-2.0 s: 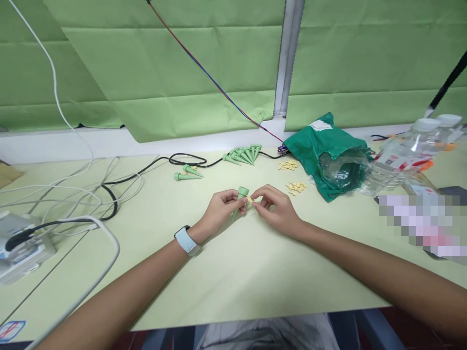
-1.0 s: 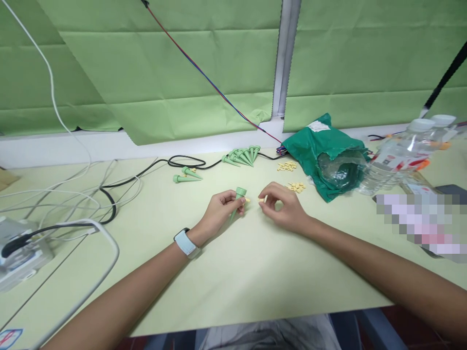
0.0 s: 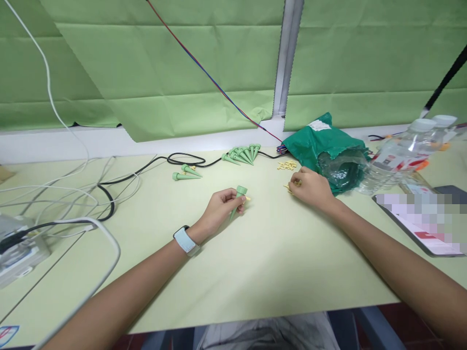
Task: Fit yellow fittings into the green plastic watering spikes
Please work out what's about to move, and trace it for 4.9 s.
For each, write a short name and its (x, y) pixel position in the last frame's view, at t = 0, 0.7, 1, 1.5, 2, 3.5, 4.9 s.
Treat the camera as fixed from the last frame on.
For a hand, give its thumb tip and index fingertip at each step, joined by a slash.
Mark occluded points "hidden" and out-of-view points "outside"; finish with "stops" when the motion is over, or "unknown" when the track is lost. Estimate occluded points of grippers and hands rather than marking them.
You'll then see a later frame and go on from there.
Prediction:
green plastic watering spike: (239, 198) (249, 206) (251, 210) (250, 210) (248, 210) (242, 202) (253, 154)
yellow valve fitting: (248, 198) (256, 201) (257, 206) (255, 206) (253, 204) (286, 162) hidden
left hand: (248, 198)/(245, 204) (253, 208)/(253, 208) (255, 213)/(250, 211) (252, 210)/(245, 210) (251, 208)/(246, 209) (247, 201)/(243, 201) (235, 196)/(235, 194)
right hand: (292, 183)/(293, 186) (258, 203)/(256, 209) (255, 205)/(257, 209) (256, 210)/(254, 213) (256, 208)/(256, 210) (285, 164)/(283, 161) (254, 156)/(253, 156)

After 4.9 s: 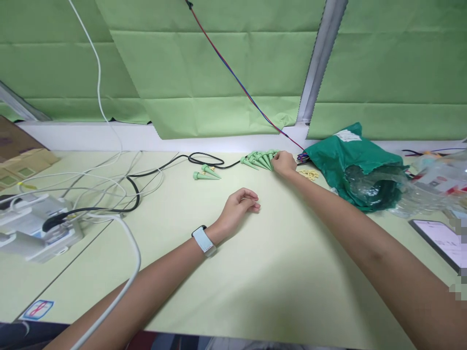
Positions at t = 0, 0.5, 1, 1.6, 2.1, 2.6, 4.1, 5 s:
green plastic watering spike: (209, 171) (209, 171) (224, 178) (243, 187) (259, 204) (256, 215) (259, 213) (260, 212)
small yellow valve pin: hidden hidden hidden (245, 181) (265, 199) (262, 214) (268, 213) (271, 212)
yellow valve fitting: (212, 169) hidden hidden (244, 182) (264, 200) (264, 210) (267, 212) (270, 210)
left hand: (257, 201)/(256, 198) (232, 187)/(228, 182) (232, 186)/(228, 184) (232, 185)/(230, 182) (259, 193)/(263, 196) (267, 205)/(271, 199) (270, 215)/(266, 214) (270, 214)/(265, 213)
right hand: (274, 161)/(272, 161) (224, 187)/(218, 186) unknown

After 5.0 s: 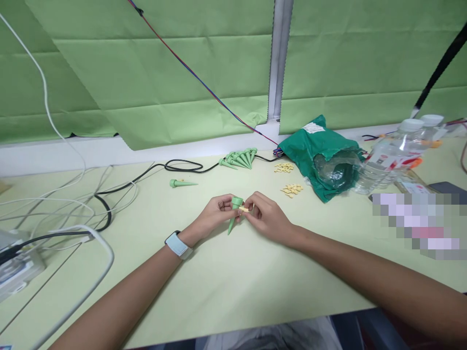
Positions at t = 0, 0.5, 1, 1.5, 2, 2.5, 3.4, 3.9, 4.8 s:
green plastic watering spike: (235, 211) (233, 209) (233, 209) (234, 209) (234, 209) (233, 208) (233, 208) (238, 213) (245, 215)
small yellow valve pin: (247, 210) (245, 205) (244, 206) (246, 207) (248, 208) (250, 210) (288, 190) hidden hidden
yellow valve fitting: (242, 208) (241, 204) (241, 205) (242, 206) (242, 206) (240, 204) (241, 205) (246, 208) (252, 210)
left hand: (245, 212)/(241, 211) (244, 209)/(242, 207) (244, 209)/(241, 207) (244, 210)/(241, 208) (244, 210)/(241, 208) (242, 206)/(242, 205) (242, 207)/(243, 205) (247, 214)/(247, 208) (249, 217)/(250, 203)
right hand: (244, 212)/(247, 213) (244, 209)/(244, 205) (246, 206)/(243, 207) (244, 209)/(243, 210) (243, 211)/(242, 209) (246, 213)/(251, 211) (289, 187)/(290, 191) (252, 209)/(249, 210) (250, 210)/(253, 210)

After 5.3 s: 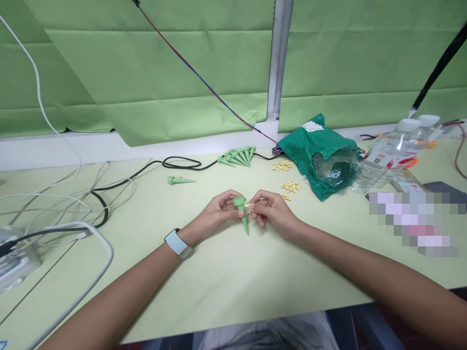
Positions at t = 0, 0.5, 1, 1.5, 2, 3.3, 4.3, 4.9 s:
green plastic watering spike: (242, 211) (239, 208) (239, 209) (239, 209) (238, 207) (255, 155) stops
yellow valve fitting: (248, 206) (249, 207) (275, 168) (280, 165) hidden hidden hidden hidden
left hand: (246, 213)/(246, 204) (242, 207)/(241, 203) (242, 208)/(241, 203) (242, 208)/(242, 203) (241, 206)/(240, 200) (231, 200)/(231, 194) (236, 215)/(236, 226) (238, 215)/(239, 225)
right hand: (250, 206)/(251, 209) (253, 208)/(249, 208) (278, 170)/(276, 168) (283, 166)/(282, 166) (270, 173)/(267, 173) (252, 160)/(253, 158) (206, 182)/(201, 183) (204, 189)/(202, 192)

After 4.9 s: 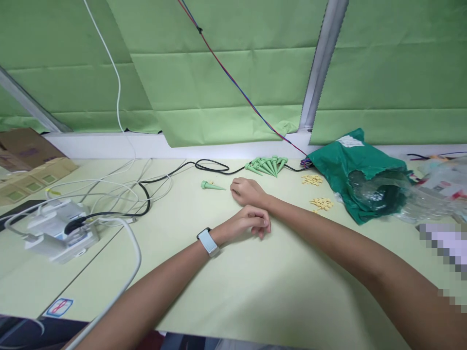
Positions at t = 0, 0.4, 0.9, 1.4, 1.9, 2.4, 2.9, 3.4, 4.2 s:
green plastic watering spike: (211, 186) (217, 186) (258, 194) (271, 205) (272, 218) (273, 218) (273, 218) (274, 216) (275, 215)
small yellow valve pin: hidden hidden hidden (271, 198) (271, 216) (273, 218) (274, 223) stops
left hand: (271, 223)/(270, 233) (269, 223)/(265, 232) (269, 212)/(271, 223) (266, 202)/(266, 205) (272, 216)/(269, 221) (273, 218)/(269, 219) (273, 221)/(268, 221) (274, 221)/(272, 221) (276, 220)/(274, 215)
right hand: (233, 192)/(230, 194) (229, 194)/(225, 197) (273, 203)/(268, 201) (271, 220)/(272, 218) (272, 216)/(273, 225) (273, 219)/(272, 229) (275, 224)/(278, 236) (273, 222)/(273, 236) (275, 224)/(280, 233)

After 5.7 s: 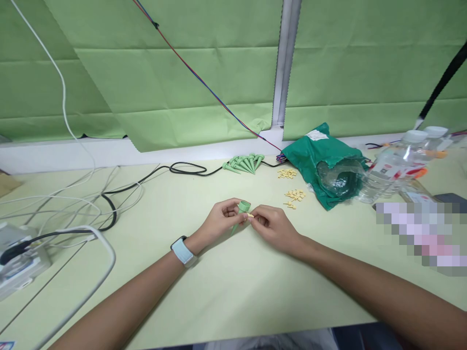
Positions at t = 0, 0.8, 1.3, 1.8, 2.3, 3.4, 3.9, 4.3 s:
small yellow valve pin: (251, 216) (250, 213) (249, 215) (250, 213) (250, 214) (281, 191) (293, 195) (292, 197)
right hand: (251, 218)/(251, 225) (253, 218)/(249, 218) (252, 215)/(250, 223) (250, 215)/(250, 223) (251, 214)/(251, 225) (282, 193)/(281, 190) (297, 195)/(294, 196) (295, 197)/(292, 198)

